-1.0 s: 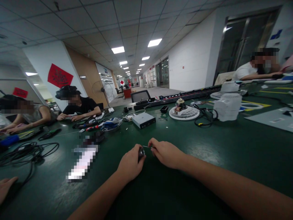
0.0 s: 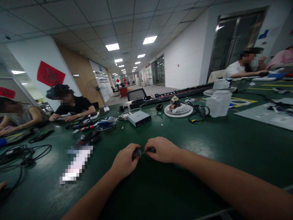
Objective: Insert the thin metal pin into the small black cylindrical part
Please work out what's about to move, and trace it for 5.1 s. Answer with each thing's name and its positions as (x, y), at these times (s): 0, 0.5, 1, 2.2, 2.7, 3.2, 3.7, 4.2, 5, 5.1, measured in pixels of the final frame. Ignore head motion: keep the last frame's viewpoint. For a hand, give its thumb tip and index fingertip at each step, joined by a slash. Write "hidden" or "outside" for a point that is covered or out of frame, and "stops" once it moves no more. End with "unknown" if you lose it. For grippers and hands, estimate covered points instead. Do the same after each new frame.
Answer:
small black cylindrical part: (136, 153) (137, 153) (138, 154) (132, 146) (139, 150) (139, 153) (140, 156) (136, 152) stops
thin metal pin tool with black handle: (149, 150) (149, 150) (149, 150) (146, 159) (149, 144) (149, 147) (149, 150) (148, 148) (150, 147) (150, 149)
left hand: (138, 156)/(141, 149) (138, 156)/(142, 150) (139, 157)/(144, 150) (133, 148)/(132, 142) (141, 155)/(141, 148) (143, 160)/(143, 151) (143, 161)/(144, 152) (139, 154)/(140, 148) stops
right hand: (148, 153)/(146, 153) (147, 153)/(144, 154) (148, 154)/(145, 154) (144, 168)/(142, 159) (146, 146)/(142, 146) (145, 152)/(146, 149) (144, 154)/(145, 150) (145, 151)/(145, 146) (148, 150)/(146, 149) (149, 152)/(147, 152)

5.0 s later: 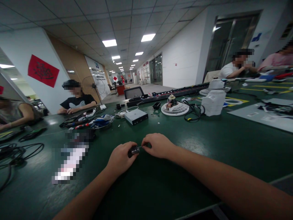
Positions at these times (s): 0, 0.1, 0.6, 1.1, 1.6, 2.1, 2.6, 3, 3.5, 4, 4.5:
left hand: (136, 154)/(137, 147) (136, 154)/(138, 147) (136, 155)/(138, 148) (135, 155)/(138, 148) (135, 154)/(137, 146) (133, 153)/(136, 145) (133, 151)/(135, 145) (139, 157)/(139, 147) (139, 158)/(140, 148) (140, 160)/(141, 152) (139, 160)/(140, 152)
right hand: (145, 148)/(143, 147) (145, 150)/(143, 150) (145, 149)/(143, 149) (144, 150)/(142, 151) (144, 149)/(141, 150) (144, 148)/(141, 149) (143, 155)/(143, 155) (141, 149)/(139, 148) (140, 153)/(141, 148) (141, 153)/(143, 151) (141, 156)/(142, 152)

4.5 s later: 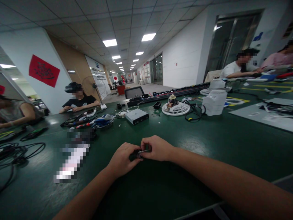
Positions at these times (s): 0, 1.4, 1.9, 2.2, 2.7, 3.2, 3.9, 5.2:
small black cylindrical part: (136, 155) (132, 148) (134, 150) (134, 150) (135, 151) (134, 152) (136, 153) (129, 146)
thin metal pin tool with black handle: (146, 150) (147, 144) (147, 145) (147, 147) (147, 147) (147, 148) (147, 147) (145, 146)
left hand: (140, 160)/(141, 152) (135, 151)/(135, 145) (136, 154)/(137, 146) (136, 154)/(138, 146) (138, 155)/(139, 147) (137, 155)/(138, 148) (138, 155)/(139, 149) (132, 147)/(132, 141)
right hand: (142, 155)/(143, 152) (146, 146)/(145, 146) (145, 147)/(143, 148) (147, 150)/(144, 150) (144, 150)/(143, 151) (145, 151)/(144, 153) (144, 148)/(142, 150) (143, 151)/(143, 150)

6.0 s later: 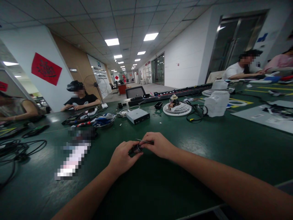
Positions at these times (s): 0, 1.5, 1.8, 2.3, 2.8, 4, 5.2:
thin metal pin tool with black handle: (146, 142) (149, 144) (149, 145) (148, 145) (149, 146) (149, 147) (148, 144)
right hand: (142, 146)/(139, 146) (149, 147)/(149, 147) (148, 148)/(148, 148) (147, 148)/(147, 148) (148, 149)/(147, 150) (148, 151)/(148, 151) (147, 147)/(148, 148)

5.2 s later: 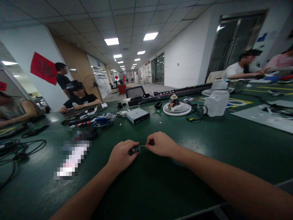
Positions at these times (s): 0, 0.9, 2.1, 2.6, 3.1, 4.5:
left hand: (136, 152)/(139, 145) (133, 149)/(136, 142) (141, 155)/(142, 146) (140, 155)/(142, 146) (141, 158)/(143, 150) (136, 152)/(137, 145)
right hand: (147, 147)/(148, 148) (144, 153)/(144, 150) (142, 150)/(141, 147) (143, 150)/(143, 147) (141, 154)/(144, 151) (148, 144)/(144, 145)

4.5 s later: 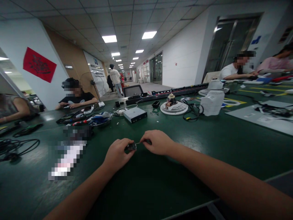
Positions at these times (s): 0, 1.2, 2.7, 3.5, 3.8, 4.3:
small black cylindrical part: (130, 147) (129, 146) (131, 151) (134, 157) (134, 152) (135, 154)
thin metal pin tool with black handle: (145, 142) (146, 135) (145, 139) (143, 146) (144, 141) (143, 145)
small black round cap: hidden (138, 145) (137, 151) hidden hidden hidden
left hand: (133, 151)/(134, 144) (132, 148)/(131, 142) (136, 152)/(131, 153) (140, 160)/(137, 156) (140, 155)/(138, 152) (140, 159)/(139, 153)
right hand: (145, 143)/(141, 144) (141, 139)/(141, 139) (138, 148)/(136, 146) (139, 155)/(137, 151) (136, 151)/(135, 146) (137, 153)/(138, 149)

